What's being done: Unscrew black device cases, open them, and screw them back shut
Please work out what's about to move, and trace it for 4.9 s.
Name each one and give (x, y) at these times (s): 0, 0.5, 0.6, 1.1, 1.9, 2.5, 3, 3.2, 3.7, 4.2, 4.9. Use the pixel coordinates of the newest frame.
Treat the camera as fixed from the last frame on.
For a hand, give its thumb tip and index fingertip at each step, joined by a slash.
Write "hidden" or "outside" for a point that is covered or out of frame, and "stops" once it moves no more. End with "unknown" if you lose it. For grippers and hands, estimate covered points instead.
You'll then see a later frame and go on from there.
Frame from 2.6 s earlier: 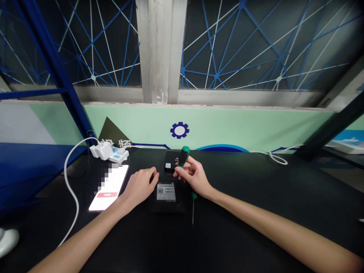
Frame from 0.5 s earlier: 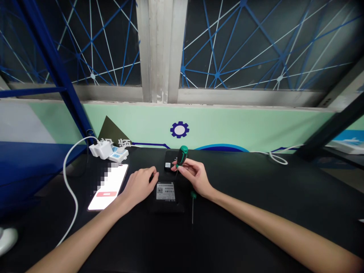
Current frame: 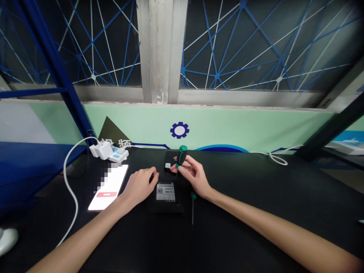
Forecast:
right hand: (177, 168)/(176, 162) (173, 169)/(181, 167) (174, 169)/(181, 166) (175, 169)/(175, 166) (173, 168)/(176, 165) (176, 168)/(174, 166) (179, 169)/(175, 162) (176, 170)/(176, 167) (178, 168)/(175, 161) (173, 171)/(178, 166) (174, 170)/(178, 167)

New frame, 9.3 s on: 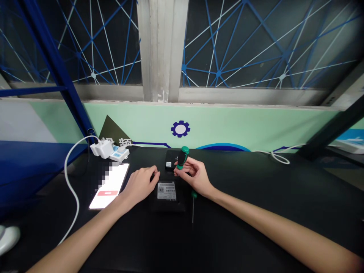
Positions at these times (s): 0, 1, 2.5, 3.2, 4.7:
green and black screwdriver: (181, 162) (179, 161) (188, 155) (183, 161) (181, 161)
left hand: (158, 172)/(155, 179) (157, 172)/(155, 179) (153, 181)/(143, 194) (158, 175)/(156, 176) (159, 174)/(154, 178)
right hand: (174, 173)/(177, 167) (173, 171)/(179, 174) (179, 163)/(182, 165) (175, 170)/(179, 171) (172, 173)/(183, 173)

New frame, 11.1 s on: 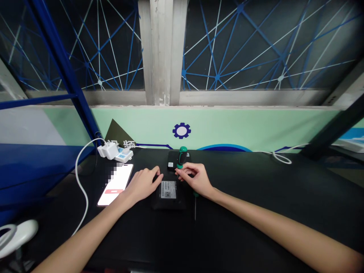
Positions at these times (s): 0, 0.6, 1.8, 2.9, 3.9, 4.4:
right hand: (175, 172)/(177, 174) (175, 172)/(180, 175) (174, 173)/(180, 174) (180, 168)/(185, 170) (178, 170)/(184, 173) (176, 170)/(185, 173)

